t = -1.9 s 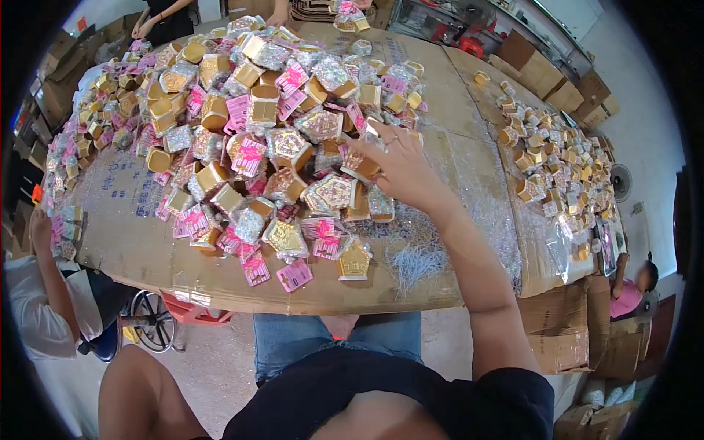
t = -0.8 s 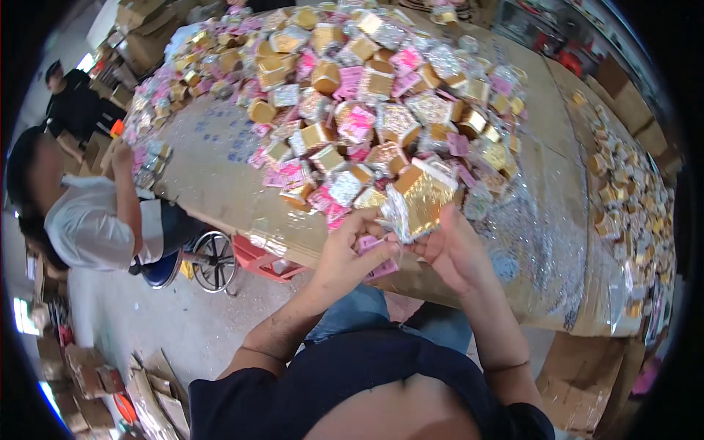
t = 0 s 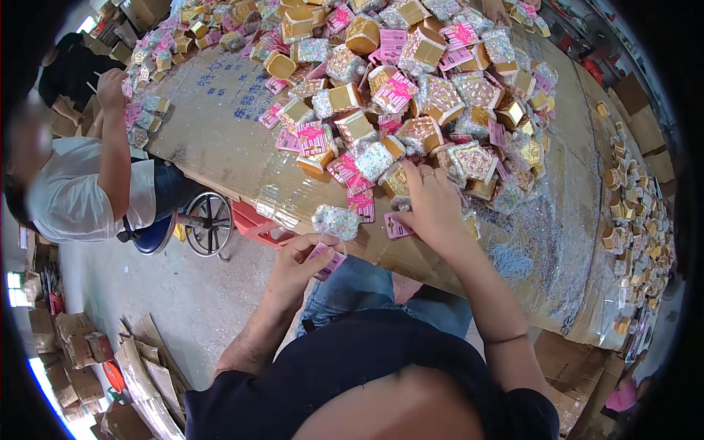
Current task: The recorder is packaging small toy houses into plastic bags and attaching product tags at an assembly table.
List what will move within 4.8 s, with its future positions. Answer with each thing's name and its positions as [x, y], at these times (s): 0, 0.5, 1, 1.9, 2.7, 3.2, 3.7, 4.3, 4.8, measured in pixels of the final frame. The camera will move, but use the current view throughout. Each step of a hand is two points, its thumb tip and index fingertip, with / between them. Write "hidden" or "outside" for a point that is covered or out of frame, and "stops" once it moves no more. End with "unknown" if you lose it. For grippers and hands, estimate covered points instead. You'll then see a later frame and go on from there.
wrapped gold toy house with pink tag: [336, 222] [350, 179] [367, 164] [400, 213] [378, 221] [394, 235] [409, 230] [386, 228] [389, 234]
wrapped gold toy house with pink tag: [397, 180] [423, 159] [427, 195] [447, 215] [421, 235] [420, 258] [447, 271] [417, 240] hidden
left hand: [330, 251]/[336, 244] [375, 231]/[377, 207] [418, 249]/[411, 224] [387, 257]/[400, 260] [382, 241]/[399, 243] [387, 260]/[398, 263] [399, 274]/[405, 279] [396, 280]/[401, 257] [397, 270]/[402, 267]
right hand: [401, 206]/[413, 163] [445, 175]/[425, 153] [445, 233]/[430, 169] [440, 250]/[440, 185] [420, 266]/[423, 251] [424, 278]/[422, 268] [428, 277]/[426, 272] [417, 265]/[416, 257] [410, 265]/[408, 259]

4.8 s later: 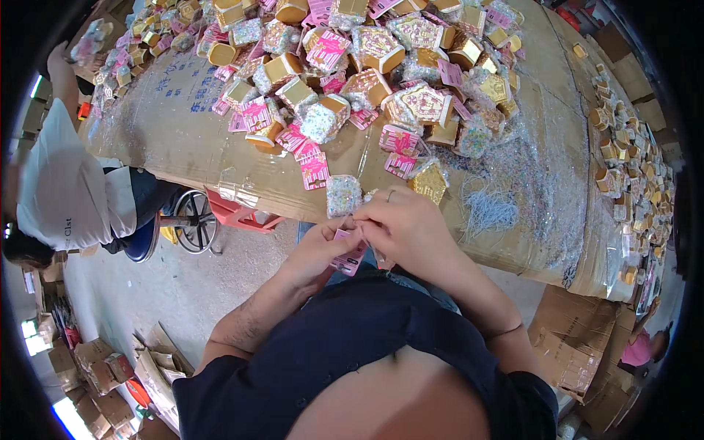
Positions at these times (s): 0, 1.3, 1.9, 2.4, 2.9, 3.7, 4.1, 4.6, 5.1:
wrapped gold toy house with pink tag: [343, 195] [344, 185] [333, 195] [322, 180] [320, 186] [316, 194] [313, 189] [317, 194] [323, 198]
wrapped gold toy house with pink tag: hidden hidden [400, 184] [396, 194] [383, 192] [397, 195] hidden hidden hidden
wrapped gold toy house with pink tag: [420, 104] [420, 104] [415, 105] [421, 137] [425, 175] [377, 157] [381, 158] [385, 160] [388, 161]
wrapped gold toy house with pink tag: hidden hidden hidden hidden hidden [480, 148] [430, 228] [424, 235] [418, 220]
wrapped gold toy house with pink tag: hidden hidden hidden hidden [426, 122] [426, 122] [426, 122] [426, 122] [451, 123]
left hand: [358, 232]/[364, 228] [360, 192]/[390, 184] [346, 194]/[363, 202] [327, 171]/[366, 175] [329, 182]/[354, 180] [358, 194]/[375, 193] [381, 193]/[399, 183] [362, 189]/[381, 194] [360, 186]/[392, 185]
right hand: [366, 224]/[364, 217] [406, 179]/[394, 171] [413, 137]/[414, 102] [447, 151]/[429, 103] [440, 202]/[426, 146] [489, 143]/[488, 117] [430, 209]/[407, 168] [414, 229]/[390, 182] [455, 132]/[468, 104]

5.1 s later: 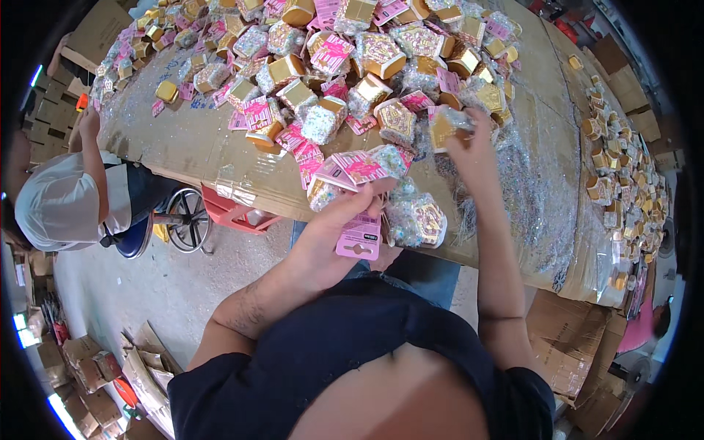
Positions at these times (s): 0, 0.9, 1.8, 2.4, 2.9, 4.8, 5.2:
wrapped gold toy house with pink tag: [323, 195] [326, 185] [327, 158] [328, 163] [330, 171] hidden hidden
wrapped gold toy house with pink tag: [416, 220] hidden [403, 203] [416, 217] hidden hidden hidden
wrapped gold toy house with pink tag: [449, 129] [442, 204] [462, 190] [448, 180] [456, 187] hidden hidden
thin pale string tie: hidden hidden hidden hidden hidden [502, 178] [416, 174]
left hand: [361, 184]/[391, 186] [373, 177]/[392, 175] [367, 152]/[390, 159] [373, 170]/[398, 179] [376, 181]/[390, 187] [392, 177]/[367, 176] [398, 169]/[399, 172]
right hand: [452, 137]/[466, 111] [470, 197]/[431, 158] [475, 211]/[446, 170] [462, 159]/[422, 138] [465, 165]/[429, 149] [508, 180]/[504, 177] [437, 177]/[433, 175]

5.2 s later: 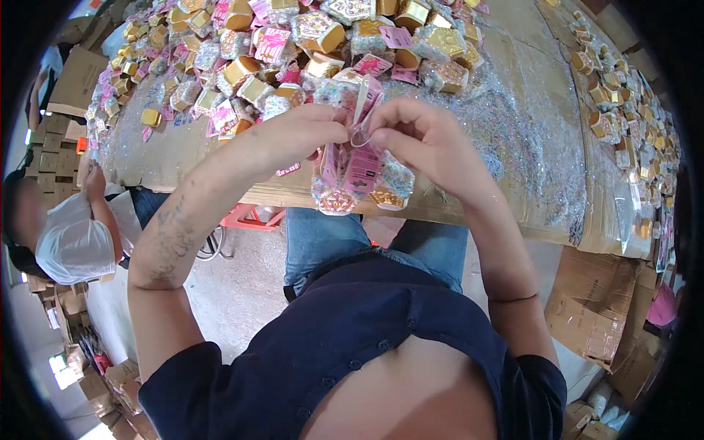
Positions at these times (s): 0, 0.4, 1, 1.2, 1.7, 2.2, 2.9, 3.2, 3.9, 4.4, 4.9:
bunch of tagged toy houses: [357, 159] [352, 158] [343, 167] [343, 170] [337, 173] [339, 172] [349, 171] [347, 169] [350, 169] [343, 169] [345, 163]
thin pale string tie: [360, 136] [346, 136] [345, 137] [344, 137] [344, 138] [345, 140] [348, 142] [348, 137] [347, 126] [349, 135] [345, 108]
left hand: [348, 137]/[355, 140] [345, 155]/[353, 152] [334, 161]/[331, 147] [326, 163]/[325, 147] [317, 165]/[316, 152] [333, 151]/[332, 142] [343, 150]/[336, 142] [351, 161]/[347, 154] [328, 123]/[329, 123] [321, 127]/[335, 114] [329, 113]/[334, 103]
right hand: [382, 133]/[379, 132] [366, 147]/[363, 134] [354, 152]/[340, 119] [353, 154]/[332, 111] [348, 165]/[335, 121] [352, 157]/[350, 137] [361, 154]/[355, 135] [371, 145]/[363, 130] [372, 134]/[363, 121] [385, 128]/[367, 129] [379, 91]/[366, 99]

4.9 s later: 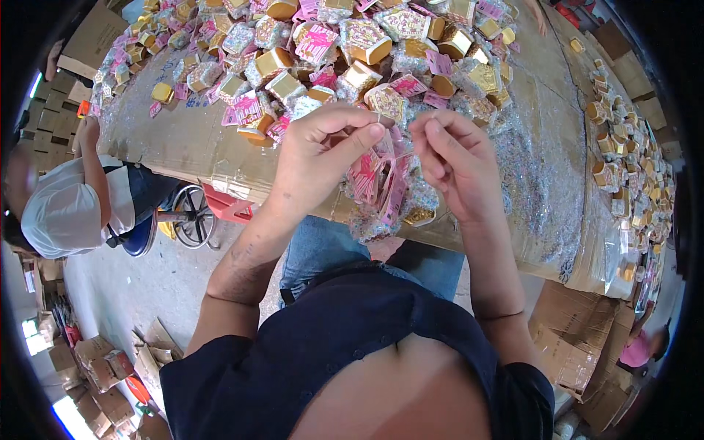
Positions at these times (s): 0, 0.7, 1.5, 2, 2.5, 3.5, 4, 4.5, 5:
bunch of tagged toy houses: [385, 185] [387, 193] [390, 193] [384, 189] [385, 191] [379, 188] [378, 191] [379, 194] [374, 197]
thin pale string tie: [394, 130] [396, 140] [398, 124] [389, 123] [384, 138] [385, 131] [385, 139] [385, 146] [374, 159]
left hand: [376, 131]/[382, 122] [386, 133]/[397, 135] [397, 141]/[395, 136] [367, 120]/[374, 98] [358, 153]/[371, 137] [354, 143]/[373, 131] [368, 156]/[366, 149] [375, 162]/[374, 154] [367, 153]/[369, 149]
right hand: [433, 123]/[417, 126] [401, 150]/[396, 157] [409, 134]/[403, 125] [402, 124]/[394, 128] [389, 146]/[387, 152] [394, 152]/[391, 147] [390, 160]/[393, 148] [395, 146]/[395, 146] [380, 159]/[381, 163]

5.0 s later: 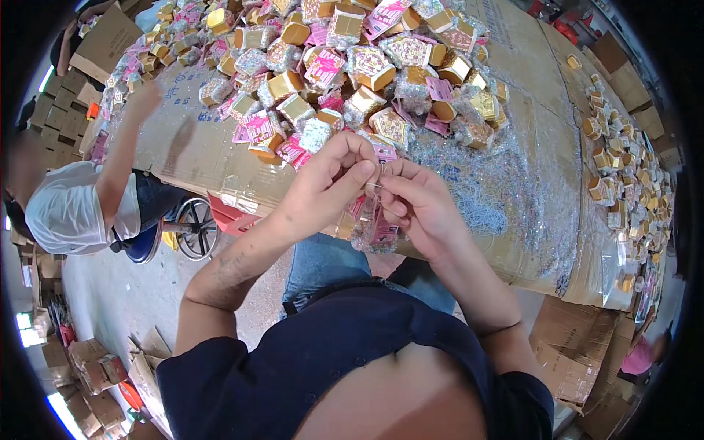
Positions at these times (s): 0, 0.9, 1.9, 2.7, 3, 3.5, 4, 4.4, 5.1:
bunch of tagged toy houses: [376, 214] [376, 216] [383, 213] [387, 211] [389, 212] [386, 204] [378, 195] [381, 198] [326, 202]
thin pale string tie: [377, 179] hidden [382, 175] [399, 172] [399, 168] [383, 166] [366, 152] [386, 161] hidden
left hand: [371, 174]/[373, 170] [379, 178]/[385, 170] [362, 176]/[384, 168] [387, 185]/[391, 171] [387, 176]/[390, 164] [369, 158]/[370, 153] [300, 117]/[305, 119] [358, 156]/[361, 144] [312, 101]/[312, 94]
right hand: [383, 180]/[383, 183] [396, 164]/[398, 168] [399, 182]/[397, 174] [407, 177]/[402, 177] [411, 173]/[403, 173] [399, 170]/[394, 169] [403, 172]/[401, 172] [400, 173]/[397, 171] [417, 156]/[407, 116]

